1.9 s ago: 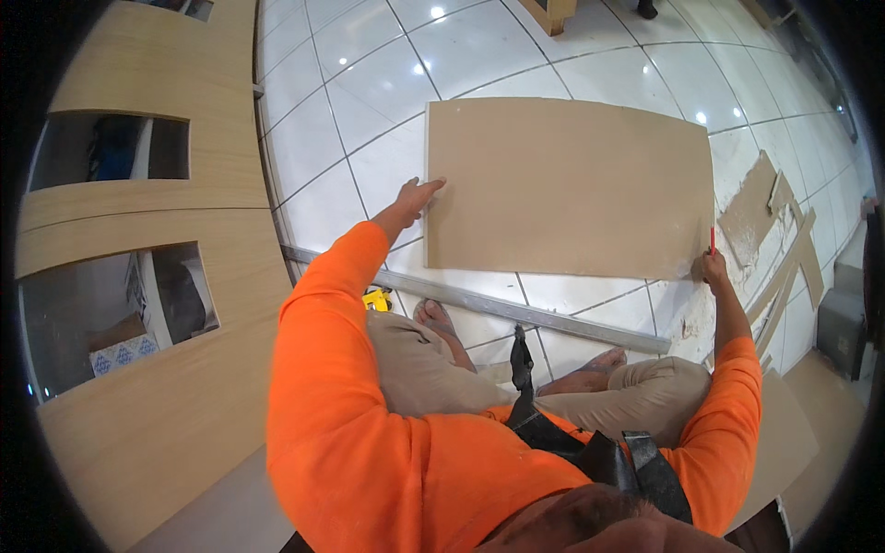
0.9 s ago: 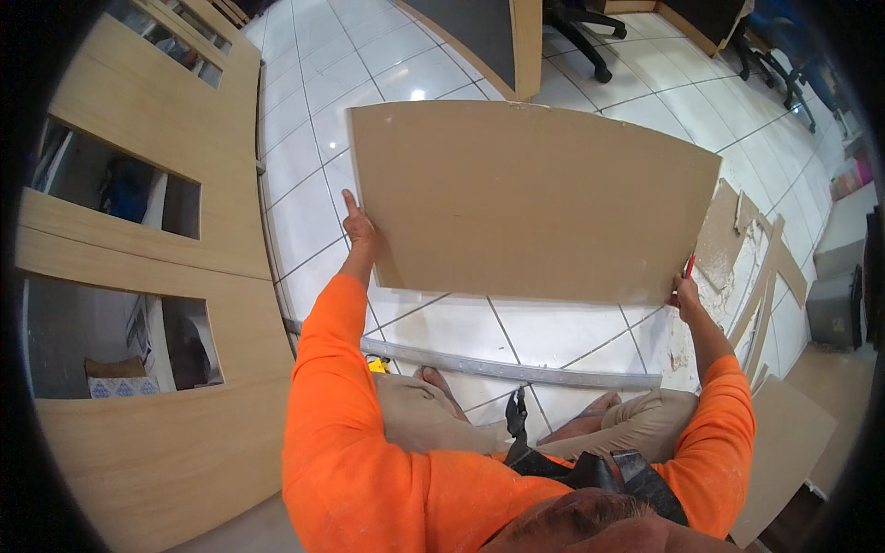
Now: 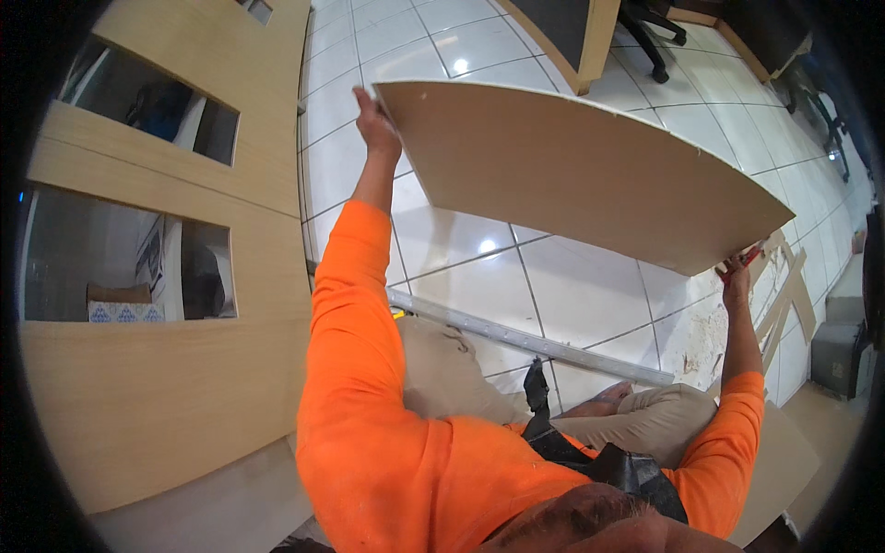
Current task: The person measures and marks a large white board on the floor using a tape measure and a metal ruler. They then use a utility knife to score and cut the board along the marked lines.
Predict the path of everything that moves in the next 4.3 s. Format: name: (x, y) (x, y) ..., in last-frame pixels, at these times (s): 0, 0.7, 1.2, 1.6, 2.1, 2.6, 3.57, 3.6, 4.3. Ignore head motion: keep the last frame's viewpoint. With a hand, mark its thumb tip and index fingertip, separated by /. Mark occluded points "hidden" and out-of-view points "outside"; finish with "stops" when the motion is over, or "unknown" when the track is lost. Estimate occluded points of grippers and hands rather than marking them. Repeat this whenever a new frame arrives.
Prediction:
large white board with brown back: (574, 173) (571, 174) (563, 174) (564, 169) (578, 177) (575, 176) (584, 173) (579, 174) (548, 232)
red utility knife: (747, 259) (785, 253) (780, 249) (779, 248) (779, 248) (776, 251) (763, 243) (761, 242) (698, 271)
left hand: (352, 92)/(392, 93) (351, 80)/(381, 90) (357, 78)/(388, 82) (363, 78)/(385, 84) (371, 73)/(385, 78) (362, 72)/(389, 88) (313, 138)/(342, 154) (315, 142)/(346, 151) (406, 220)/(398, 229)
right hand: (735, 250)/(731, 244) (774, 237)/(765, 226) (771, 234)/(763, 225) (770, 232)/(761, 224) (768, 231)/(759, 221) (766, 235)/(756, 227) (750, 222)/(736, 208) (747, 225)/(734, 211) (684, 273)/(676, 275)

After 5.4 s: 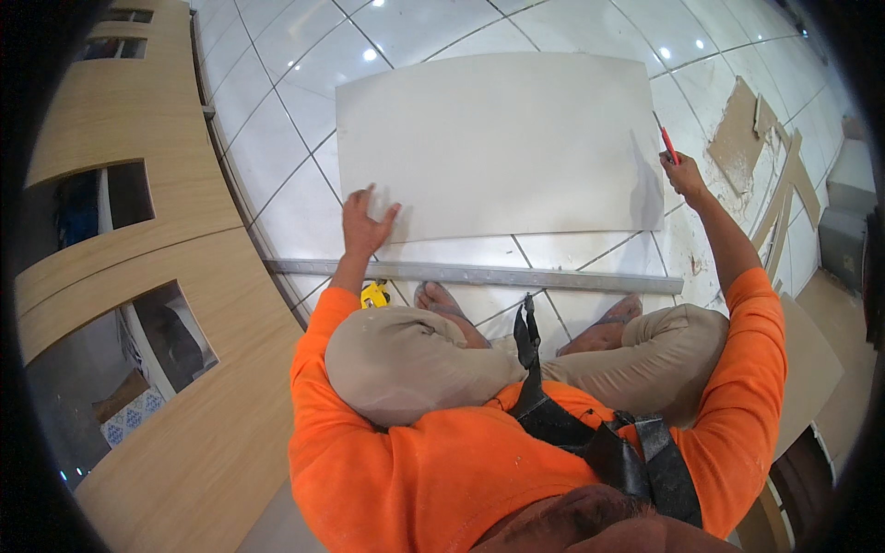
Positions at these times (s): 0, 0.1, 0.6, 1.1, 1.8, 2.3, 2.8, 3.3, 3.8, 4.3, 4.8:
red utility knife: (669, 147) (665, 147) (649, 180) (646, 188) (646, 193) (644, 196) (645, 197) (645, 197) (676, 189) stops
left hand: (396, 207)/(373, 188) (420, 227)/(402, 204) (443, 288)/(448, 263) stops
right hand: (657, 155)/(658, 156) (654, 154)/(657, 158) (649, 187)/(656, 184) (649, 195)/(655, 193) (648, 201)/(653, 197) (649, 203)/(651, 200) (650, 203)/(651, 202) (649, 202)/(652, 201) (677, 195)/(681, 196) (667, 197)/(668, 198) (671, 197)/(674, 200)

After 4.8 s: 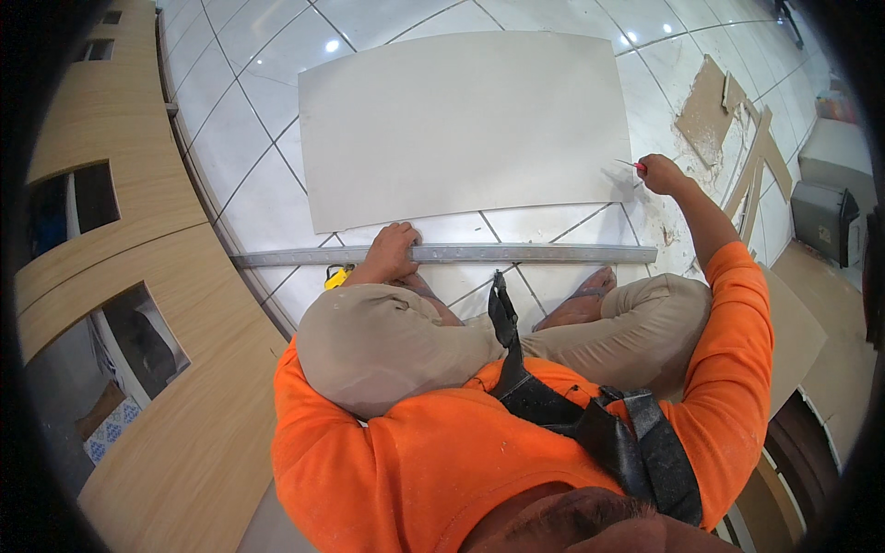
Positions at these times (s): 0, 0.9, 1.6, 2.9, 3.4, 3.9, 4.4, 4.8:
red utility knife: (640, 167) (643, 176) (589, 200) (675, 169) (669, 285) (689, 243) (706, 197) (561, 91)
long metal ruler: (447, 253) (450, 219) (439, 167) (425, 174) (421, 187) (407, 183) (318, 176) (318, 176)
left hand: (413, 264)/(415, 243) (400, 228)/(413, 204) (393, 169)/(412, 146) (353, 167)/(368, 156) (337, 195)/(346, 168) (346, 215)/(337, 177) (373, 273)/(330, 270) (362, 277)/(338, 271)
right hand: (641, 171)/(644, 174) (642, 183)/(647, 184) (581, 230)/(581, 208) (670, 175)/(669, 173) (669, 280)/(669, 277) (636, 292)/(634, 297) (694, 190)/(695, 186) (558, 95)/(553, 87)

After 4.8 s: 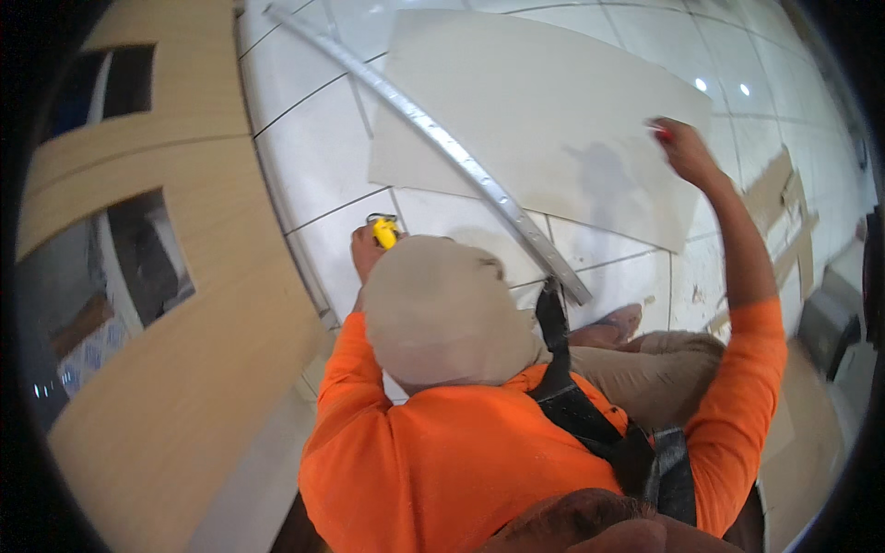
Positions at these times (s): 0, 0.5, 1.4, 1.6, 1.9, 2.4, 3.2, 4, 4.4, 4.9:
red utility knife: (662, 134) (527, 192) (541, 209) (542, 207) (551, 207) (556, 202) (621, 143) (606, 172) (612, 167) (639, 171)
yellow tape measure: (384, 232) (495, 209) (490, 230) (504, 223) (520, 231) (522, 229) (536, 246) (562, 257) (567, 258) (569, 253)
left hand: (401, 236)/(376, 222) (508, 225)/(505, 189) (506, 237)/(490, 208) (517, 235)/(514, 181) (533, 250)/(539, 196) (540, 236)/(530, 185) (546, 215)/(548, 230) (566, 229)/(572, 241) stops
right hand: (659, 137)/(656, 126) (492, 198)/(496, 206) (520, 217)/(517, 208) (517, 219)/(516, 213) (533, 231)/(536, 224) (538, 228)/(542, 220) (600, 139)/(599, 142) (592, 164)/(594, 175) (606, 167)/(610, 165) (607, 159)/(610, 160)

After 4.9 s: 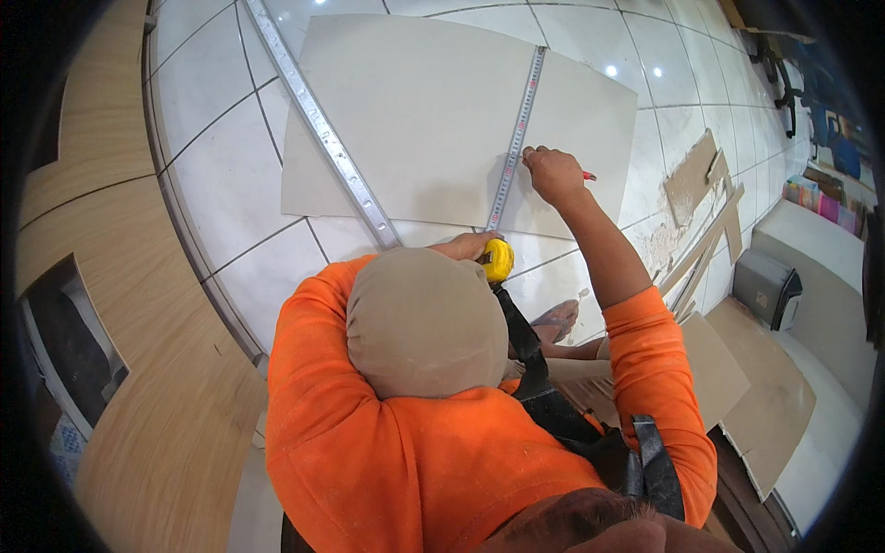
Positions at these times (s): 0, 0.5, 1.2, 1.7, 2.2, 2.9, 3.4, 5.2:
large white board with brown back: (463, 119) (463, 119) (463, 119) (463, 119) (463, 119) (467, 122) (466, 115) (438, 72)
red utility knife: (564, 169) (566, 167) (558, 170) (555, 173) (554, 171) (624, 185) (617, 198) (516, 212)
yellow tape measure: (498, 260) (498, 260) (428, 246) (428, 251) (428, 251) (430, 259) (354, 228) (323, 145)
left hand: (495, 234)/(503, 246) (495, 235)/(501, 247) (465, 230)/(450, 226) (454, 229)/(445, 229) (457, 229)/(446, 229) (448, 240)/(439, 239) (322, 200)/(331, 202) (291, 117)/(315, 119)
right hand: (530, 160)/(533, 160) (532, 161)/(534, 162) (534, 165)/(528, 161) (531, 167)/(525, 162) (531, 166)/(524, 160) (616, 184)/(617, 186) (594, 195)/(612, 209) (499, 214)/(548, 195)

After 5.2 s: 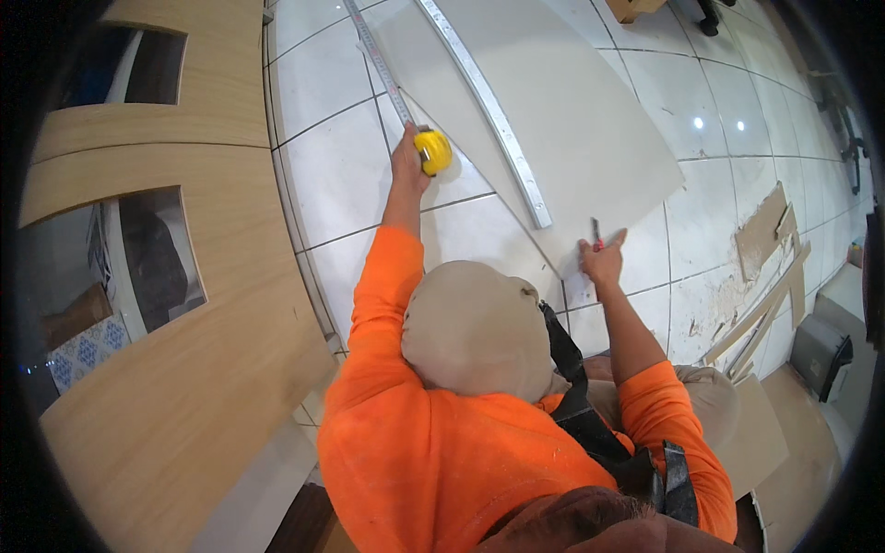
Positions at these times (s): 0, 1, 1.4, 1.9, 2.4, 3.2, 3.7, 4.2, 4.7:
large white board with brown back: (539, 104) (486, 80) (486, 80) (486, 80) (486, 80) (509, 121) stops
red utility knife: (597, 243) (488, 170) (525, 155) (677, 172) (633, 167) (638, 179) (616, 181) stops
long metal ruler: (477, 83) (477, 83) (433, 32) (601, 38) (627, 63) stops
yellow tape measure: (433, 152) (441, 221) (457, 229) (449, 236) (445, 228) (413, 233) (417, 217) (411, 216) (411, 211)
left hand: (407, 122)/(428, 128) (422, 187)/(446, 199) (435, 195)/(463, 202) (428, 199)/(450, 202) (430, 189)/(451, 198) (427, 199)/(423, 210) (425, 182)/(419, 192) stops
right hand: (582, 243)/(629, 232) (468, 179)/(492, 146) (506, 168)/(527, 152) (667, 167)/(680, 171) (625, 160)/(636, 171) (623, 171)/(631, 176) (604, 173)/(613, 178) (602, 173)/(612, 179) (600, 172)/(604, 184)

